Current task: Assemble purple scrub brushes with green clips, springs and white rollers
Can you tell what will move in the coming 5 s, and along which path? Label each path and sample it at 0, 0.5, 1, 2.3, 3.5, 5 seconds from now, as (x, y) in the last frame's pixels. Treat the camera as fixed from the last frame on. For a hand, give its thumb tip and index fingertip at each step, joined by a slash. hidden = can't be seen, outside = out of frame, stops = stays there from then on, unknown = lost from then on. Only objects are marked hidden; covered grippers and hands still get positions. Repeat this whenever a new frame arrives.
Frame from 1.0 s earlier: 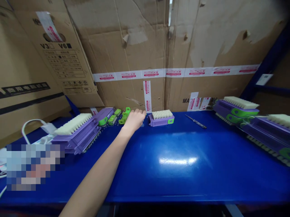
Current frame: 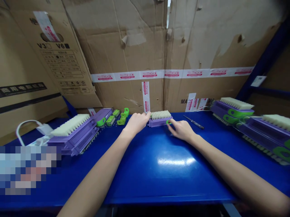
metal coil spring: hidden hidden hidden hidden (138, 136) (173, 114)
left hand: (148, 118)/(147, 116) (160, 129)/(161, 129) (158, 130)/(157, 125) (115, 122)/(114, 120) (126, 138)/(124, 137) (159, 128)/(161, 124)
right hand: (168, 125)/(168, 123) (167, 127)/(164, 118) (165, 131)/(162, 120) (165, 130)/(163, 119) (165, 131)/(163, 119) (161, 115)/(161, 121)

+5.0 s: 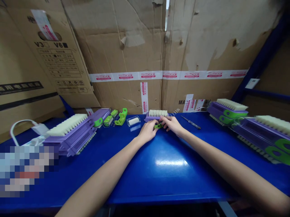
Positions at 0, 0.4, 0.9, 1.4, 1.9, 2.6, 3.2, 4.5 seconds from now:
metal coil spring: (171, 115) (174, 119) (175, 119) (173, 121) (175, 118) (176, 119) (175, 118) (170, 125)
left hand: (158, 129)/(159, 124) (157, 126)/(160, 122) (160, 129)/(159, 126) (161, 127)/(161, 128) (164, 131)/(162, 130) (163, 127)/(162, 126) (162, 128)/(162, 128) (160, 126)/(161, 123)
right hand: (160, 116)/(159, 122) (161, 122)/(161, 121) (161, 119)/(162, 121) (159, 125)/(161, 122) (162, 123)/(164, 123) (160, 124)/(162, 121) (162, 122)/(163, 125) (160, 127)/(159, 123)

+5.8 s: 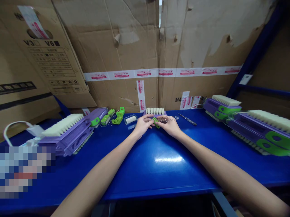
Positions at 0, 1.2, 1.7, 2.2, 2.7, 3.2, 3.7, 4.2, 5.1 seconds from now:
flat green plastic clip plate: (156, 122) (156, 123) (155, 126) (155, 128) (155, 125) (152, 119) stops
metal coil spring: (169, 119) (167, 121) (166, 122) (165, 121) (166, 120) (169, 117) (171, 116) (173, 114) (170, 116)
left hand: (156, 121)/(155, 116) (158, 122)/(155, 120) (157, 122)/(155, 120) (154, 122)/(156, 121) (157, 124)/(155, 119) (154, 117)/(150, 114) (157, 121)/(158, 121) (158, 120)/(158, 121) (155, 121)/(154, 112)

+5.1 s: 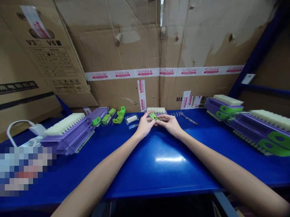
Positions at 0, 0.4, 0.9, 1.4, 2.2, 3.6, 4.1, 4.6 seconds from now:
flat green plastic clip plate: (154, 118) (155, 119) (155, 120) (156, 123) (154, 122) (153, 139) stops
metal coil spring: (171, 116) (170, 119) (169, 117) (167, 115) (162, 117) hidden hidden (138, 195)
left hand: (156, 120)/(155, 112) (157, 121)/(155, 113) (156, 122)/(156, 115) (157, 122)/(158, 116) (156, 124)/(157, 116) (152, 119)/(153, 117) (153, 120)/(153, 117) (155, 119)/(155, 120)

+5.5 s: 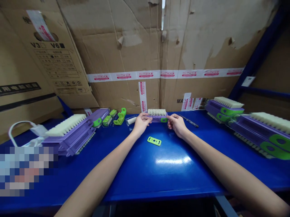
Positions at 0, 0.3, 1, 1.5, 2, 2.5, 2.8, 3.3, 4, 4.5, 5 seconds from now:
flat green plastic clip plate: (154, 141) (154, 141) (154, 141) (154, 141) (154, 141) (154, 141) (154, 141) (154, 141) (158, 127) (155, 124) (157, 121)
metal coil spring: (161, 119) (160, 120) (172, 119) (174, 120) (175, 120) (177, 119) (176, 118) (177, 116) (176, 116) (174, 117) (171, 120)
left hand: (154, 118)/(149, 115) (153, 119)/(152, 119) (161, 125)/(158, 126) (160, 125)/(158, 126) (160, 120)/(158, 124) (161, 121)/(160, 124) (162, 122)/(161, 124) (163, 132)/(159, 126) (156, 130)/(156, 129) (155, 126)/(158, 126) (159, 126)/(158, 118)
right hand: (166, 116)/(171, 119) (166, 118)/(171, 120) (161, 117)/(158, 119) (158, 122)/(159, 120) (159, 120)/(160, 118) (160, 119)/(161, 118) (160, 120)/(162, 119) (161, 120)/(164, 118) (162, 122)/(163, 118) (161, 123)/(162, 119) (159, 123)/(161, 117)

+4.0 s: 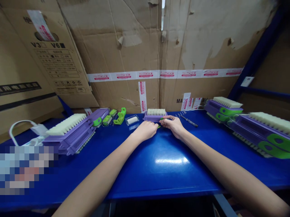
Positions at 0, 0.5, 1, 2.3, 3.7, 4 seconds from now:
flat green plastic clip plate: (158, 127) (154, 123) (157, 120) stops
metal coil spring: (176, 116) (174, 117) (171, 120) (165, 122) (163, 122) (162, 123)
left hand: (156, 129)/(156, 129) (155, 126)/(158, 126) (159, 126)/(158, 118) (158, 125)/(159, 116) (156, 125)/(158, 117) (155, 125)/(157, 117)
right hand: (161, 121)/(163, 118) (160, 122)/(162, 118) (159, 122)/(161, 116) (159, 123)/(158, 115) (157, 123)/(157, 117) (157, 123)/(156, 118)

